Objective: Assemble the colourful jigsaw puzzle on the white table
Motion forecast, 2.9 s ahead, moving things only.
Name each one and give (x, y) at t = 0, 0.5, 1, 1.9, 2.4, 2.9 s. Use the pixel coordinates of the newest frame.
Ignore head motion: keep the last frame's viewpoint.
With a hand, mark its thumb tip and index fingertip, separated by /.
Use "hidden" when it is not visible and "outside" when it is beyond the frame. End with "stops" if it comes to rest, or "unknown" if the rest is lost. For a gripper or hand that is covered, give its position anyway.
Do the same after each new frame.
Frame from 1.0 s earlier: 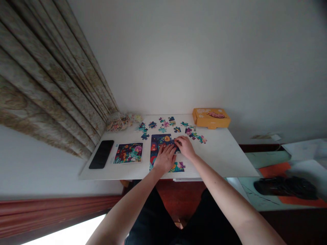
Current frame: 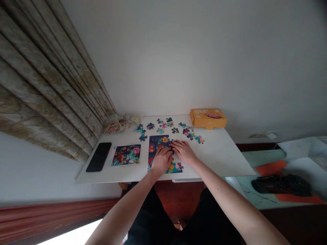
navy and teal puzzle piece: (150, 126) (150, 126) (150, 126) (149, 123) (158, 124) (152, 121)
left hand: (170, 155)/(174, 153) (147, 141)/(148, 138) (145, 133)/(141, 129) (148, 127)/(149, 121) (158, 130)/(161, 124) (154, 123)/(153, 120)

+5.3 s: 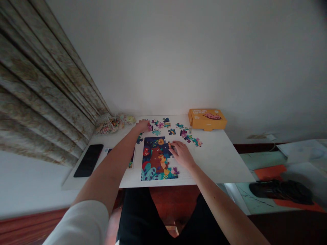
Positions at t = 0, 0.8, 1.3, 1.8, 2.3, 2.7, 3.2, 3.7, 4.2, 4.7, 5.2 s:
green and yellow puzzle piece: (167, 125) (167, 125) (166, 125) (167, 125) (183, 133) (183, 145) (206, 139) (204, 138) hidden hidden hidden
left hand: (151, 131)/(150, 126) (173, 160)/(172, 150) stops
right hand: (170, 148)/(169, 145) (174, 137)/(173, 136) (166, 128)/(167, 122) (168, 128)/(167, 121) (181, 133)/(184, 130) (183, 142)/(186, 144) (202, 135)/(206, 137) (204, 138)/(203, 138) (190, 140)/(191, 134) (187, 142)/(188, 133) (187, 143)/(187, 135)

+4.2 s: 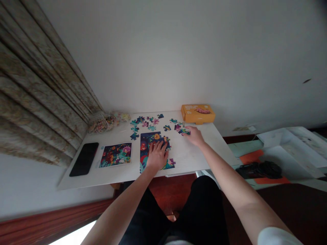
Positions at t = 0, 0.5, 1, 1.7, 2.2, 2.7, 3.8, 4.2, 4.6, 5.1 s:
teal and purple puzzle piece: (183, 131) (182, 132) (183, 132) (187, 139) (191, 147) (188, 148) stops
dark blue puzzle piece: (134, 136) (134, 136) (134, 136) (134, 136) (134, 136) (134, 136) (134, 136) (134, 135) (135, 134) (168, 147)
left hand: (166, 151)/(167, 145) (167, 151)/(167, 145) (167, 151)/(167, 145) (166, 151)/(167, 145) (166, 151)/(167, 145) (166, 151)/(167, 145) (155, 146)/(157, 140) (133, 140)/(133, 133) (136, 136)/(135, 131) (166, 149)/(165, 146)
right hand: (184, 134)/(184, 129) (181, 136)/(181, 127) (181, 137)/(181, 129) (186, 144)/(188, 140) (190, 150)/(192, 145) (187, 151)/(185, 147) (186, 149)/(185, 148) (167, 151)/(166, 150) (169, 150)/(168, 149) (172, 148)/(171, 142)

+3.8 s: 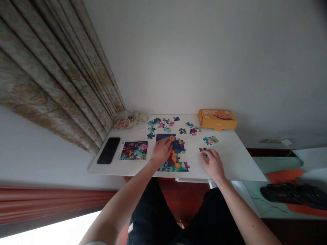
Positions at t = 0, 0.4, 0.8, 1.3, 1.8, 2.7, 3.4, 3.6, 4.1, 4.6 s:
dark blue puzzle piece: (151, 135) (151, 134) (152, 133) (183, 149) (187, 149) (180, 135) (179, 136) stops
left hand: (170, 146)/(172, 141) (150, 138)/(150, 132) (153, 135)/(152, 131) (180, 150)/(180, 147) (176, 146)/(179, 142) stops
right hand: (202, 154)/(200, 152) (182, 153)/(180, 152) (184, 152)/(182, 151) (187, 150)/(186, 145) (188, 149)/(190, 146) (180, 135)/(181, 132) (181, 136)/(179, 134) (180, 138)/(176, 137) (179, 142)/(175, 138) (183, 133)/(180, 129)

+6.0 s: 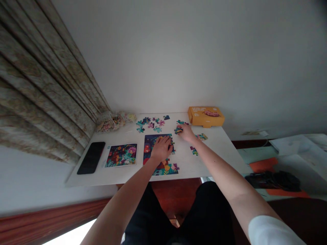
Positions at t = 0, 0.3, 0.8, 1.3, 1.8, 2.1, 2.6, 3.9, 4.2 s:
navy and teal puzzle piece: (147, 120) (147, 120) (147, 120) (147, 120) (147, 120) (147, 120) (147, 120) (147, 119) (167, 119)
dark puzzle piece with green leaves: (178, 130) (176, 135) stops
right hand: (178, 132)/(176, 127) (175, 135)/(173, 133) (175, 134)/(172, 132) (173, 143)/(170, 138) (176, 143)/(173, 138) (175, 144)/(172, 139) (190, 147)/(190, 145) (148, 124)/(146, 116) (166, 121)/(169, 118)

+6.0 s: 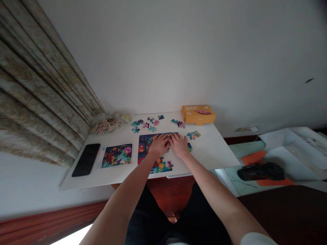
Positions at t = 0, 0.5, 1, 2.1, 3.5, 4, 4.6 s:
purple and pink puzzle piece: (181, 125) (181, 125) (181, 125) (181, 125) (181, 125) (180, 124) (179, 143)
left hand: (168, 143)/(171, 138) (169, 143)/(171, 138) (168, 143)/(171, 138) (158, 150)/(157, 141) (154, 155)/(153, 145) stops
right hand: (170, 139)/(169, 135) (170, 140)/(170, 135) (180, 144)/(178, 140) (189, 142)/(188, 138) (180, 129)/(182, 127) (179, 125)/(181, 123) (181, 143)/(179, 142)

